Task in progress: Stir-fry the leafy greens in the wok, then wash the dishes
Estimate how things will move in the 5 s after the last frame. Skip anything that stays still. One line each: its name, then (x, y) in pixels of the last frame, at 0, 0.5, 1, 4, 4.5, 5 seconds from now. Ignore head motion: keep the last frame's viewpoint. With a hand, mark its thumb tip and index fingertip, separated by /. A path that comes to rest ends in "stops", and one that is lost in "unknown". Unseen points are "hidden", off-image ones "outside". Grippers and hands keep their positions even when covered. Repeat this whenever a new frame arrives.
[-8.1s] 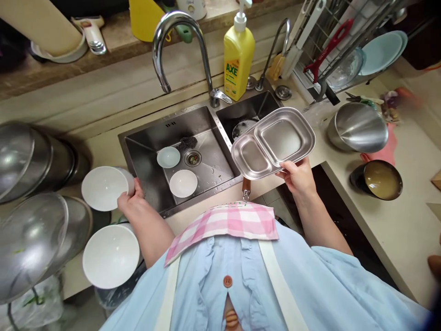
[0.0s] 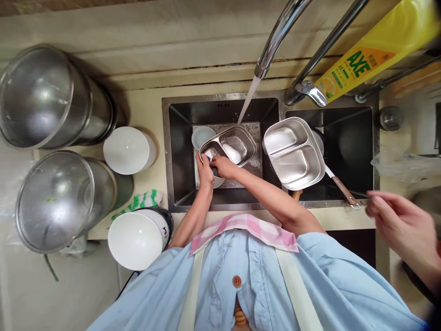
steel two-compartment tray: (229, 148) (232, 152) (226, 151) outside (29, 189) (56, 199)
steel two-compartment tray: (294, 154) (294, 154) (294, 154) hidden (265, 177) (248, 175)
steel wool scrubber: hidden (213, 157) (230, 175) hidden (303, 208) (294, 196)
left hand: (203, 153)/(204, 148) (206, 157)/(206, 153) (211, 158)/(206, 146) outside/(3, 234) unknown

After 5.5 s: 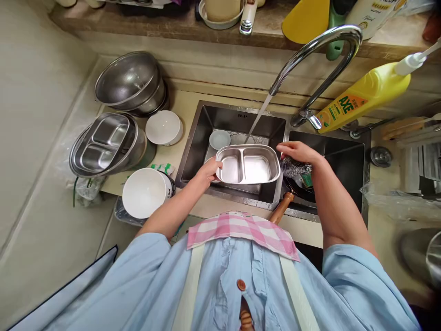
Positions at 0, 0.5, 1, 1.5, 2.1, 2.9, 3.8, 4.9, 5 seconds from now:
steel two-compartment tray: (248, 165) (245, 148) (240, 150) (239, 148) (240, 148) (253, 146) stops
steel wool scrubber: (295, 169) (248, 140) (246, 147) (245, 154) (242, 156) (239, 138) stops
left hand: (226, 168)/(227, 156) (230, 155)/(227, 142) (224, 150)/(222, 138) (224, 151)/(224, 138) (225, 145)/(224, 134) (229, 140)/(233, 137) stops
right hand: (278, 149)/(280, 153) (247, 150)/(241, 148) unknown

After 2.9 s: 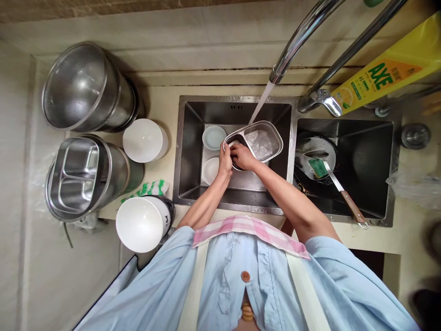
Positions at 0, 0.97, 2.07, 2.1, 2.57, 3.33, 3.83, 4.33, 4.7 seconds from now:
steel wool scrubber: (236, 143) (236, 141) (238, 142) (238, 142) (236, 143) (233, 145) (243, 171) (257, 185) (257, 185)
right hand: (232, 158)/(227, 160) (236, 148)/(234, 148) (232, 153)/(227, 149) (231, 152)/(226, 148) (229, 164)/(229, 166) (230, 154)/(226, 152) (232, 167)/(232, 168) (264, 157)/(271, 144) (280, 150)/(278, 137)

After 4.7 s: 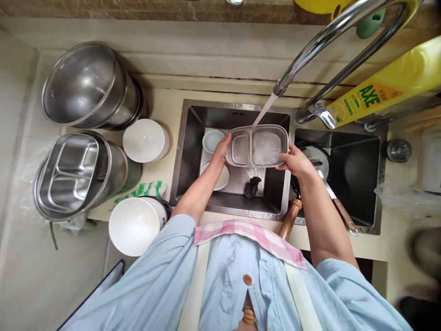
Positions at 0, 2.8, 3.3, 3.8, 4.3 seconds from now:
steel two-compartment tray: (257, 146) (248, 140) (231, 163) (231, 171) (232, 171)
left hand: (231, 133)/(236, 134) (227, 139)/(226, 124) (230, 191)/(235, 190) (206, 190)/(200, 183) (198, 186)/(194, 171)
right hand: (278, 157)/(277, 144) (265, 155)/(266, 143) unknown

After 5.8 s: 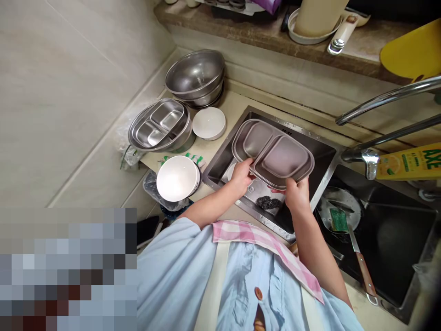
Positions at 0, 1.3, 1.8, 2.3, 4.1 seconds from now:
steel two-compartment tray: (272, 154) (252, 172) (255, 163) (274, 163) (55, 174)
left hand: (257, 158)/(253, 159) (237, 166)/(234, 148) (255, 171)/(245, 160) (253, 169)/(249, 144) (59, 199)/(56, 203)
right hand: (283, 180)/(289, 164) (262, 204)/(266, 203) (251, 195)/(253, 191) (285, 158)/(289, 159) (184, 140)/(184, 143)

